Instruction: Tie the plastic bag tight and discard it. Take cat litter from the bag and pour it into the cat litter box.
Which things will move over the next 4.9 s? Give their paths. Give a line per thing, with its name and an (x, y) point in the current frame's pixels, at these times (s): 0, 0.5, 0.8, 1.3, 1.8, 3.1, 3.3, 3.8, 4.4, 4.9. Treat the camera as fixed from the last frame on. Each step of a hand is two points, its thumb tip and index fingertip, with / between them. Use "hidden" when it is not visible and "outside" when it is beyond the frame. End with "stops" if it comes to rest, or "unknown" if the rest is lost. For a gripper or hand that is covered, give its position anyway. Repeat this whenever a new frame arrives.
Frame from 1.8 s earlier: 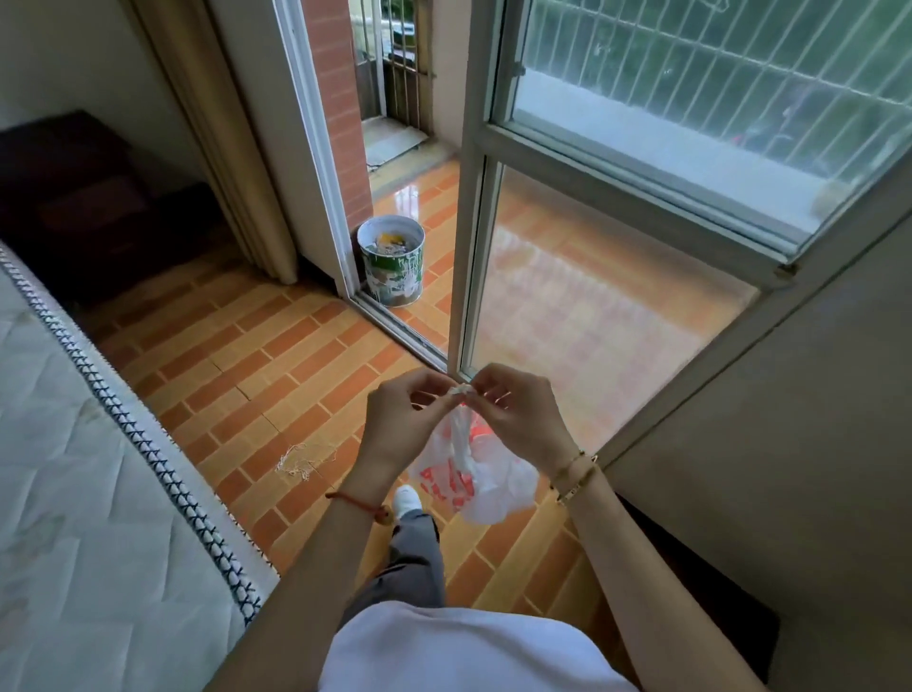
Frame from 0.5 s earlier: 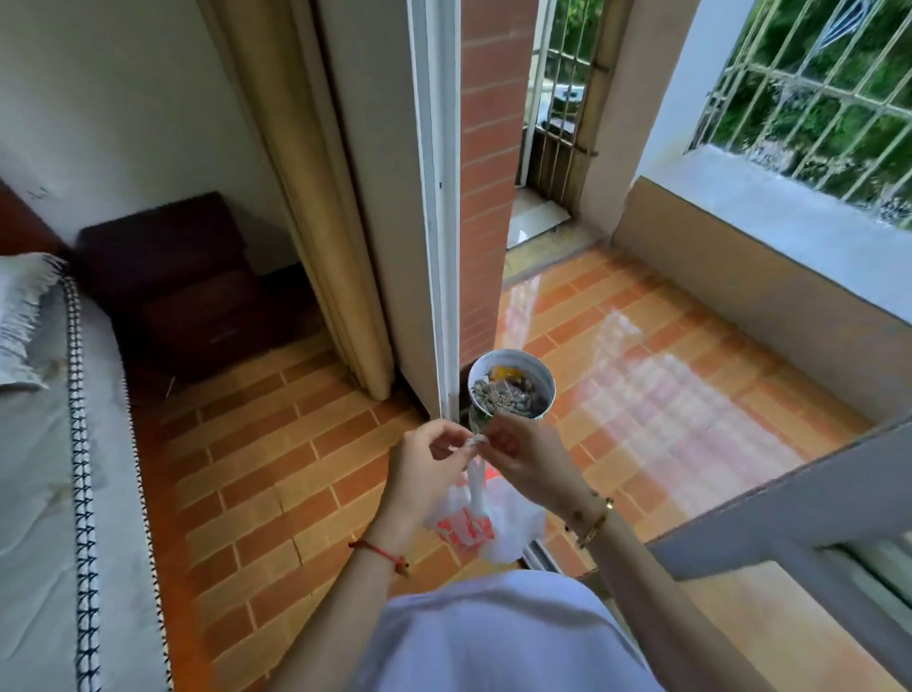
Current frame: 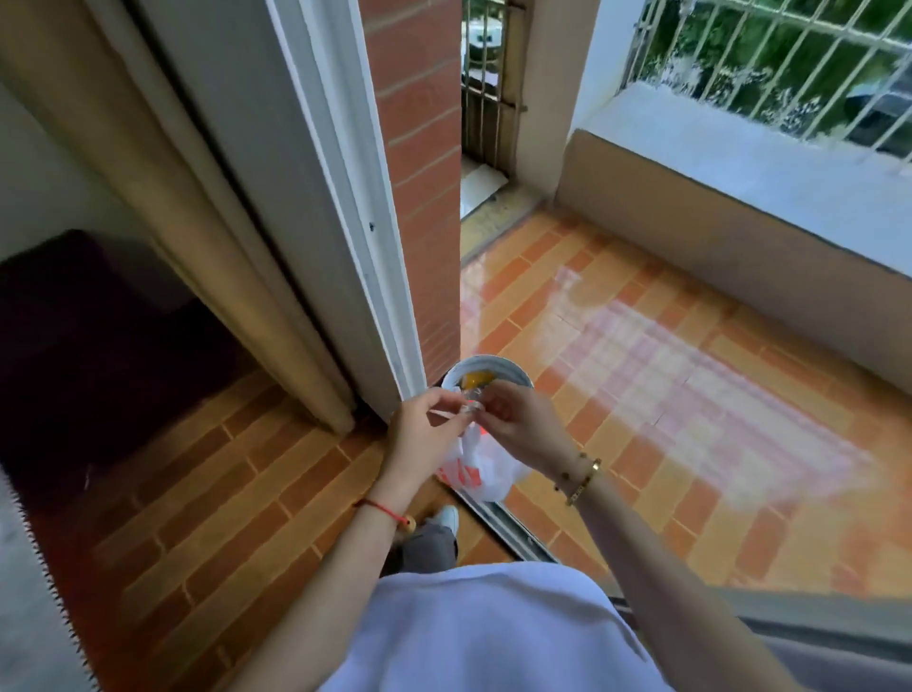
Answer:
white plastic bag with red print: (480, 461) (488, 414) (490, 396) (493, 391) (486, 395) (486, 395) (486, 395) (486, 395) hidden hidden
left hand: (473, 413)/(469, 409) (489, 332)/(485, 334) (496, 321)/(493, 322) (496, 328)/(498, 322) (490, 329)/(492, 329) (518, 398)/(540, 388) (519, 457)/(549, 448) outside outside unknown
right hand: (474, 408)/(480, 415) (489, 330)/(494, 339) (497, 317)/(496, 319) (508, 325)/(498, 321) (521, 333)/(518, 333) (573, 497)/(608, 490) (563, 602)/(602, 607) outside unknown

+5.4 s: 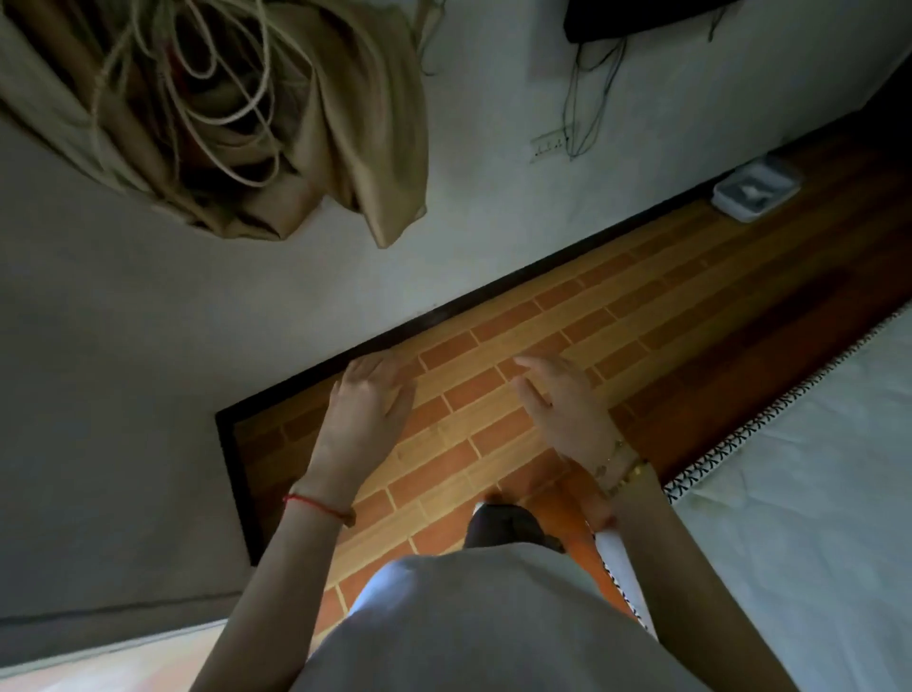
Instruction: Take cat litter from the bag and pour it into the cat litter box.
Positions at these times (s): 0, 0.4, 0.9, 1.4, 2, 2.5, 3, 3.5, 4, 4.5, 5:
left hand: (409, 384)/(410, 362) (488, 249)/(497, 233) (581, 134)/(584, 132) (679, 82)/(687, 80) (817, 61)/(828, 60) outside outside outside outside outside outside
right hand: (517, 377)/(515, 357) (577, 263)/(578, 253) (654, 162)/(652, 163) (740, 113)/(744, 120) (854, 104)/(857, 113) outside outside outside outside outside outside

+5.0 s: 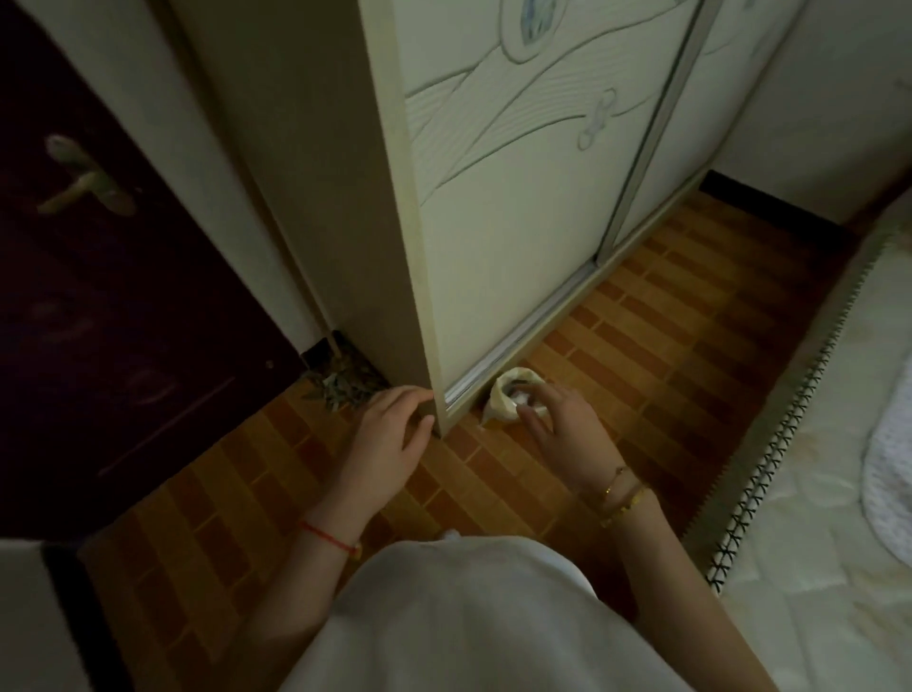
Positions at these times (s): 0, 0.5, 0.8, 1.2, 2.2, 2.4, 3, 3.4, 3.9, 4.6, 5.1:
pale yellow cat litter bag: (513, 397) (513, 397) (513, 397) (513, 397) (519, 395) (519, 398) (537, 383) (538, 371) (507, 415) (426, 663) outside
patterned paper cup: (522, 397) (522, 397) (522, 397) (522, 397) (522, 397) (522, 397) (535, 379) (535, 366) (507, 412) (426, 676) outside
left hand: (427, 414)/(434, 389) (500, 335)/(507, 321) (536, 303)/(535, 296) (537, 312)/(538, 319) (508, 393)/(504, 400) (502, 396)/(499, 403) (509, 375)/(514, 382) (507, 363)/(513, 372) (478, 427)/(483, 423) outside outside
right hand: (520, 405)/(518, 392) (574, 345)/(572, 340) (604, 303)/(599, 302) (597, 300)/(597, 311) (539, 381)/(545, 373) (539, 377)/(536, 374) (560, 358)/(558, 362) (557, 336)/(555, 341) (513, 363)/(516, 369) (394, 600)/(409, 604) outside

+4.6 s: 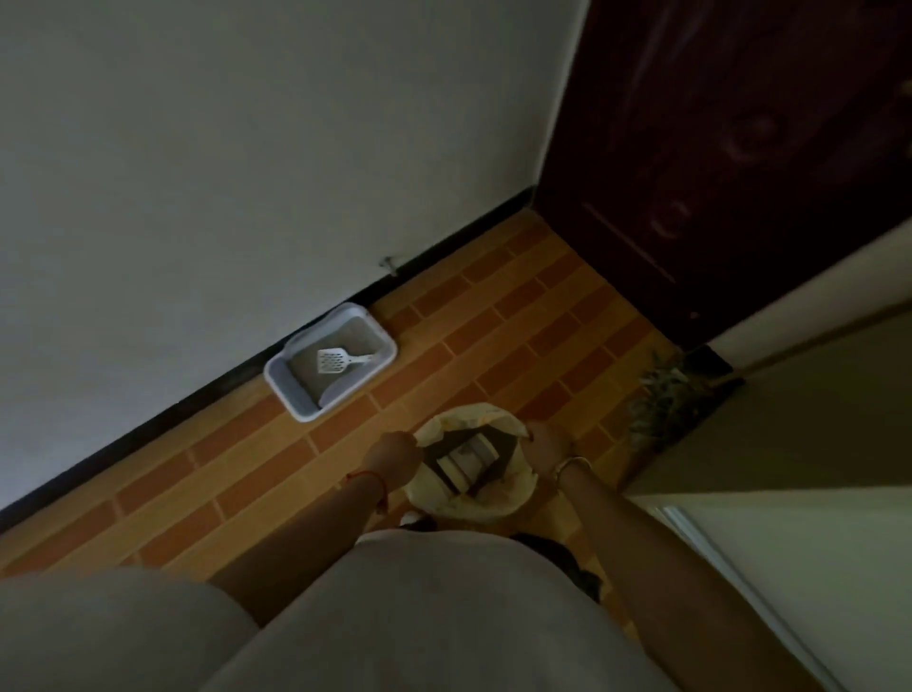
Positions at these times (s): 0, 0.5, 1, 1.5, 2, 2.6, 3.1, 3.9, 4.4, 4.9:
pale yellow cat litter bag: (472, 462) (313, 424) (228, 372) (186, 372) (196, 412) (234, 422) (251, 419) (257, 414) stops
patterned paper cup: (467, 462) (318, 424) (234, 371) (190, 371) (198, 412) (236, 422) (252, 420) (254, 421) (255, 423) (261, 417)
left hand: (416, 447)/(412, 457) (256, 439)/(261, 458) (171, 405)/(187, 420) (147, 409)/(162, 414) (176, 444)/(192, 448) (221, 447)/(233, 452) (241, 435)/(253, 438) (254, 427)/(262, 435) stops
right hand: (527, 438)/(525, 451) (343, 377)/(347, 387) (242, 320)/(257, 324) (187, 328)/(197, 331) (185, 378)/(192, 377) (220, 396)/(226, 393) (244, 406)/(238, 403) (268, 427)/(242, 408) (267, 430)/(241, 413) (263, 418)/(265, 411)

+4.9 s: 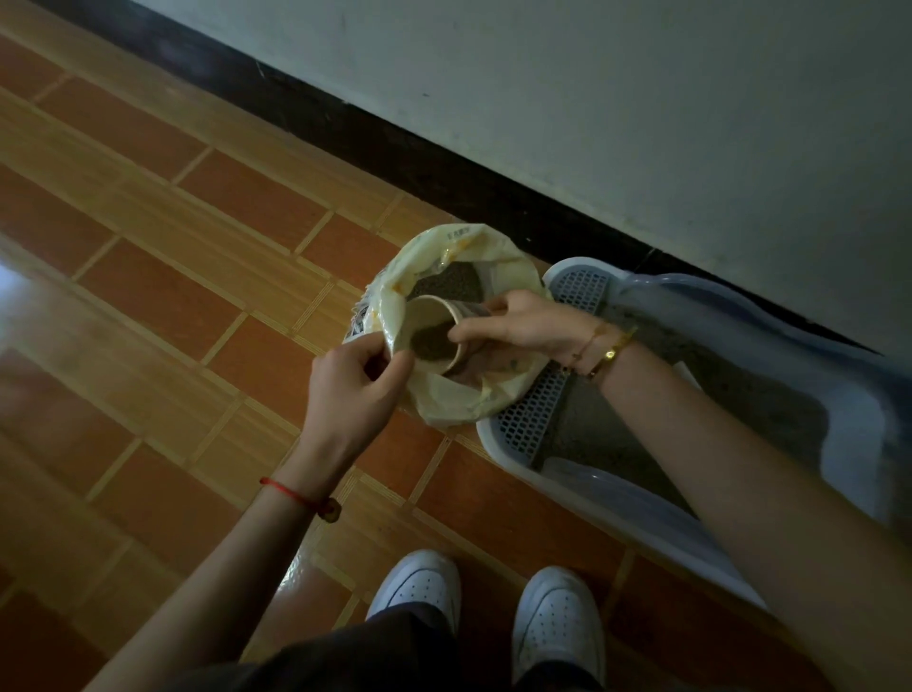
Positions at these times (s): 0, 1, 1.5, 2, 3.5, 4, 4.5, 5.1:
pale yellow cat litter bag: (453, 322) (491, 315) (491, 317) (488, 317) (477, 323) stops
patterned paper cup: (445, 332) (706, 344) (752, 303) (668, 273) (492, 308) (657, 308) (673, 342) (652, 251)
left hand: (414, 342)/(404, 368) (464, 338)/(443, 382) (462, 344)/(438, 380) (461, 346)/(437, 378) (450, 358)/(434, 384) (441, 349)/(423, 382) (449, 353)/(423, 390) (448, 357)/(424, 386)
right hand: (445, 339)/(466, 329) (678, 382)/(742, 305) (708, 357)/(797, 261) (637, 339)/(716, 218) (501, 315)/(505, 289) (652, 319)/(673, 287) (647, 390)/(684, 279) (614, 312)/(689, 187)

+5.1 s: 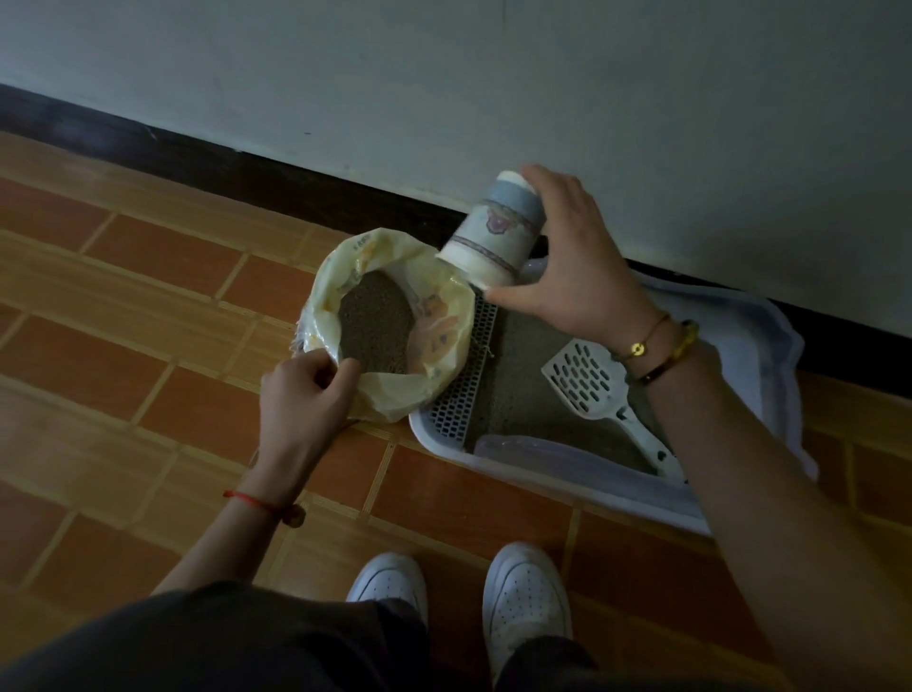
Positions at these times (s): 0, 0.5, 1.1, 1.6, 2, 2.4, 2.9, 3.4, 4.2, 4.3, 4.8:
pale yellow cat litter bag: (386, 324) (376, 323) (376, 323) (380, 325) (385, 325) (386, 326) (386, 327) (383, 326) (366, 327) (365, 325) (363, 316)
patterned paper cup: (494, 231) (368, 323) (370, 342) (411, 310) (513, 298) (567, 299) (567, 282) (483, 270) (356, 337) (356, 337) (351, 330)
left hand: (356, 358)/(344, 392) (353, 358)/(353, 388) (351, 362)/(350, 396) (352, 360)/(350, 394) (354, 356)/(346, 394) (353, 358)/(345, 390) (355, 360)/(349, 390) (351, 360)/(343, 393) (338, 361)/(340, 392) (336, 358)/(342, 392) (311, 345)/(324, 377)
right hand: (486, 290)/(521, 176) (360, 353)/(363, 275) (359, 367)/(375, 325) (418, 315)/(432, 286) (508, 303)/(524, 300) (551, 327)/(593, 266) (561, 328)/(584, 237) (477, 298)/(517, 218) (380, 282)/(401, 253) (394, 258)/(408, 231) (395, 256)/(401, 253)

